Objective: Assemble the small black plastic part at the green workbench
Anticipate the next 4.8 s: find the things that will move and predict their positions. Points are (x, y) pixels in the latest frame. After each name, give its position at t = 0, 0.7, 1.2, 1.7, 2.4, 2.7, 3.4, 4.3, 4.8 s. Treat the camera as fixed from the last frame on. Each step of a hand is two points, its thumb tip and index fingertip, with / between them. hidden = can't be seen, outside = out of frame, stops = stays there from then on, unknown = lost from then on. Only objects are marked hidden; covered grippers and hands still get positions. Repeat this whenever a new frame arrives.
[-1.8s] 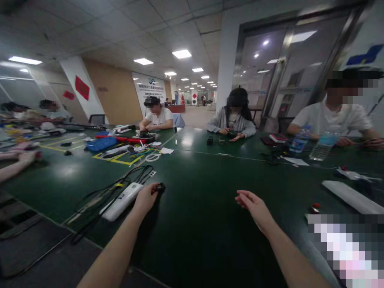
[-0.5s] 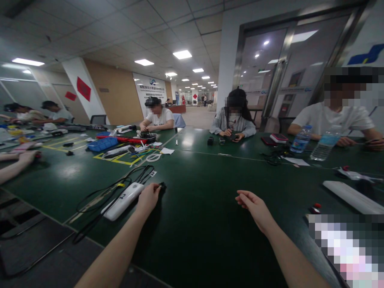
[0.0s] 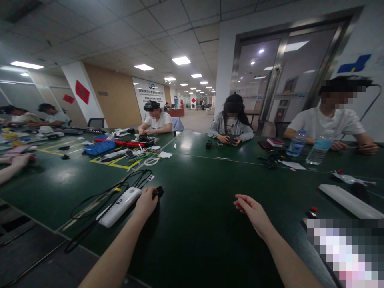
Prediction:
small black plastic part: (158, 192) (158, 191) (183, 196) (222, 205) stops
tiny metal insert: hidden hidden hidden (223, 205) (223, 207) (224, 207) (237, 196) (246, 193) (245, 192)
left hand: (155, 196)/(157, 190) (152, 195)/(155, 190) (180, 198)/(177, 187) (218, 210)/(218, 197) (217, 211)/(218, 195) (217, 211)/(218, 195) (218, 210)/(219, 196) (217, 210)/(220, 198) (218, 210)/(223, 203)
right hand: (240, 200)/(236, 197) (240, 199)/(236, 197) (241, 200)/(236, 197) (243, 197)/(238, 195) (231, 212)/(226, 203) (227, 213)/(223, 204) (237, 199)/(236, 194) (250, 193)/(247, 191) (249, 193)/(245, 192)

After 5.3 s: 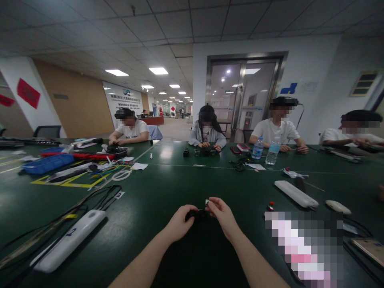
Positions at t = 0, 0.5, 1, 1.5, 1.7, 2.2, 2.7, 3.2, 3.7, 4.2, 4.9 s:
small black plastic part: (199, 214) (197, 214) (199, 215) (137, 210) (129, 213) (129, 213) (129, 213) (129, 213) (129, 213) (134, 211) (135, 211)
tiny metal insert: (207, 202) (198, 211) (197, 213) (135, 204) (127, 203) (119, 201) (129, 207) (131, 209) hidden hidden hidden
left hand: (193, 219)/(197, 210) (197, 214)/(200, 211) (196, 216)/(198, 215) (134, 207)/(133, 210) (127, 205)/(125, 208) (119, 202)/(114, 204) (126, 209)/(129, 206) (127, 207)/(131, 206) (132, 209)/(135, 206) (134, 216)/(138, 214) (134, 214)/(136, 213)
right hand: (210, 202)/(209, 199) (201, 213)/(198, 208) (212, 201)/(209, 200) stops

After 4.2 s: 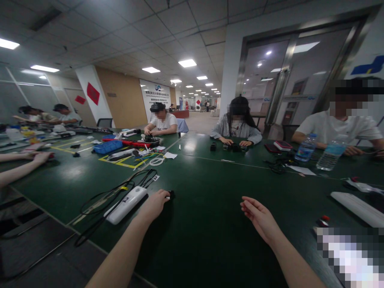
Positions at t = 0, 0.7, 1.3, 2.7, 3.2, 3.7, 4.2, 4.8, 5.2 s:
small black plastic part: (171, 194) (172, 194) (172, 194) (166, 193) (165, 192) (206, 195) (228, 206) (233, 206) (232, 206)
tiny metal insert: hidden hidden hidden hidden hidden (204, 193) (227, 207) (233, 206) (232, 207)
left hand: (168, 198)/(171, 197) (168, 197)/(169, 196) (168, 196)/(169, 196) (164, 196)/(164, 193) (162, 195)/(160, 187) (203, 199)/(201, 189) (222, 212)/(224, 200) (227, 212)/(227, 202) (225, 211)/(227, 201)
right hand: (247, 201)/(243, 198) (246, 202)/(243, 198) (246, 201)/(243, 199) (246, 201)/(243, 199) (248, 202)/(243, 199) (249, 201)/(244, 199) (251, 199)/(246, 198) (246, 201)/(242, 198) (235, 215)/(234, 199)

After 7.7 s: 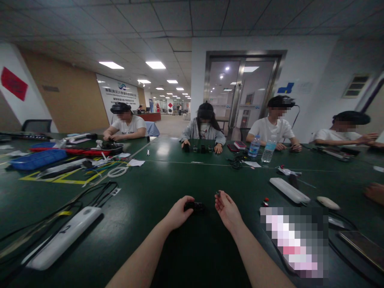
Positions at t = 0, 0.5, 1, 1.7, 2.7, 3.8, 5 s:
small black plastic part: (195, 206) (195, 207) (196, 206) (200, 203) (200, 206) (125, 204) (131, 203)
tiny metal insert: (218, 193) (215, 193) (209, 195) (203, 198) (198, 205) hidden hidden
left hand: (191, 210)/(194, 200) (191, 211)/(194, 199) (191, 211)/(196, 199) (195, 202)/(198, 201) (199, 209)/(201, 207) (121, 200)/(121, 200) (126, 205)/(126, 203)
right hand: (221, 192)/(219, 192) (219, 193)/(216, 192) (213, 195)/(212, 191) (205, 197)/(205, 194) (210, 196)/(208, 195) (211, 198)/(209, 195) (210, 199)/(209, 196)

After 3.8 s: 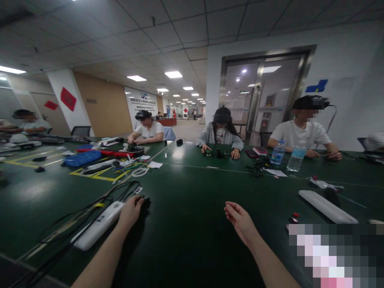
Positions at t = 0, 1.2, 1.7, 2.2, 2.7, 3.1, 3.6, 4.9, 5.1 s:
left hand: (142, 199)/(142, 199) (147, 205)/(147, 203) (147, 207)/(147, 207) (148, 206)/(146, 205) (146, 209)/(145, 206) (146, 208)/(146, 206) stops

